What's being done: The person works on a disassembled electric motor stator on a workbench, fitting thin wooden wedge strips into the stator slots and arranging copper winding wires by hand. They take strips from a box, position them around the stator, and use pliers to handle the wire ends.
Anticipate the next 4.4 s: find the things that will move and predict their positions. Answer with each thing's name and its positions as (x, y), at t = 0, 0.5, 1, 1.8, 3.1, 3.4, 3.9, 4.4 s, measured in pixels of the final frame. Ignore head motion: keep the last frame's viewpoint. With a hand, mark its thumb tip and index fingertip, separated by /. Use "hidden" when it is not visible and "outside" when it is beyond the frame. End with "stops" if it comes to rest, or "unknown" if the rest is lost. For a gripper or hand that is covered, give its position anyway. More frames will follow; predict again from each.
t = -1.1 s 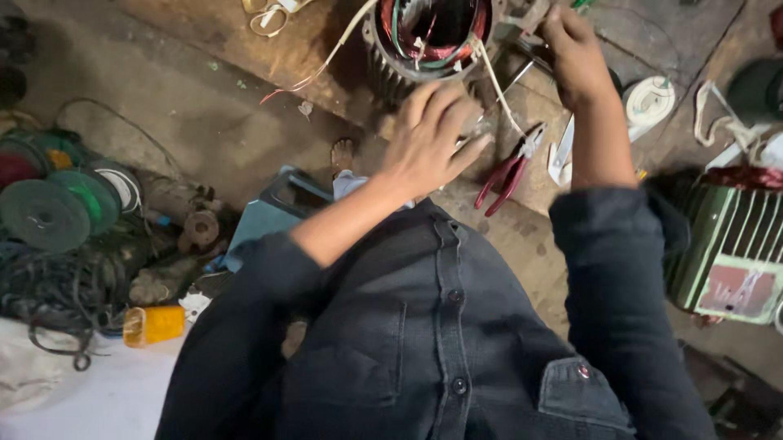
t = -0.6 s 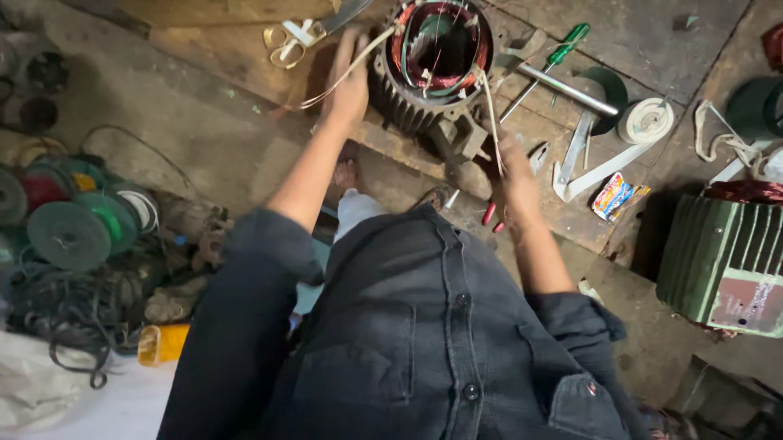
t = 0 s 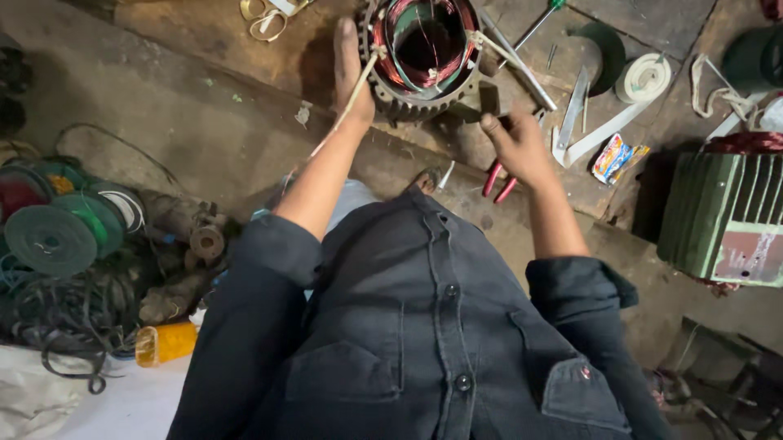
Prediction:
motor stator with copper windings: (422, 51) (414, 47) (405, 32) (399, 37) (395, 47) stops
white-sleeved copper lead wire: (340, 120) (359, 110) (440, 128) (438, 127) (437, 133) (439, 118) (437, 130) (433, 130)
left hand: (344, 18)/outside (346, 146)/(367, 136) (412, 94)/(426, 86) (419, 107)/(441, 100) (421, 107)/(440, 93) stops
right hand: (476, 115)/(490, 127) (530, 82)/(549, 52) (427, 143)/(424, 143) (442, 138)/(451, 126) (426, 149)/(416, 149) (417, 144)/(434, 112) (430, 148)/(443, 153) (429, 147)/(442, 151)

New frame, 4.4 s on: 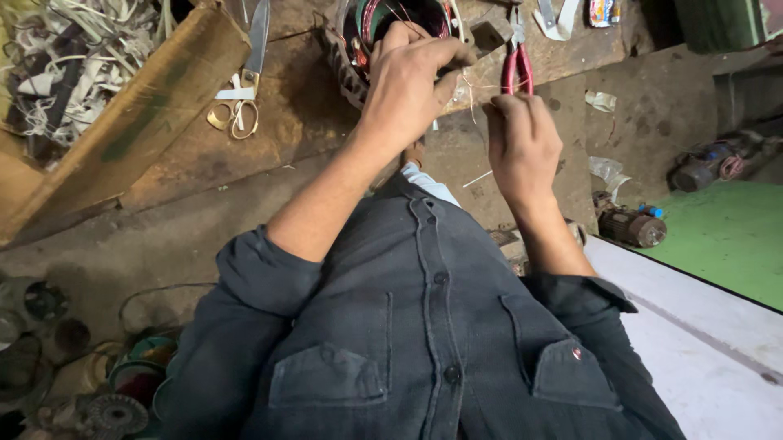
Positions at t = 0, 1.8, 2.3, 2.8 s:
right hand: (491, 105)/(499, 100) (505, 197)/(508, 193) (517, 110)/(527, 98) (509, 83)/(530, 42)

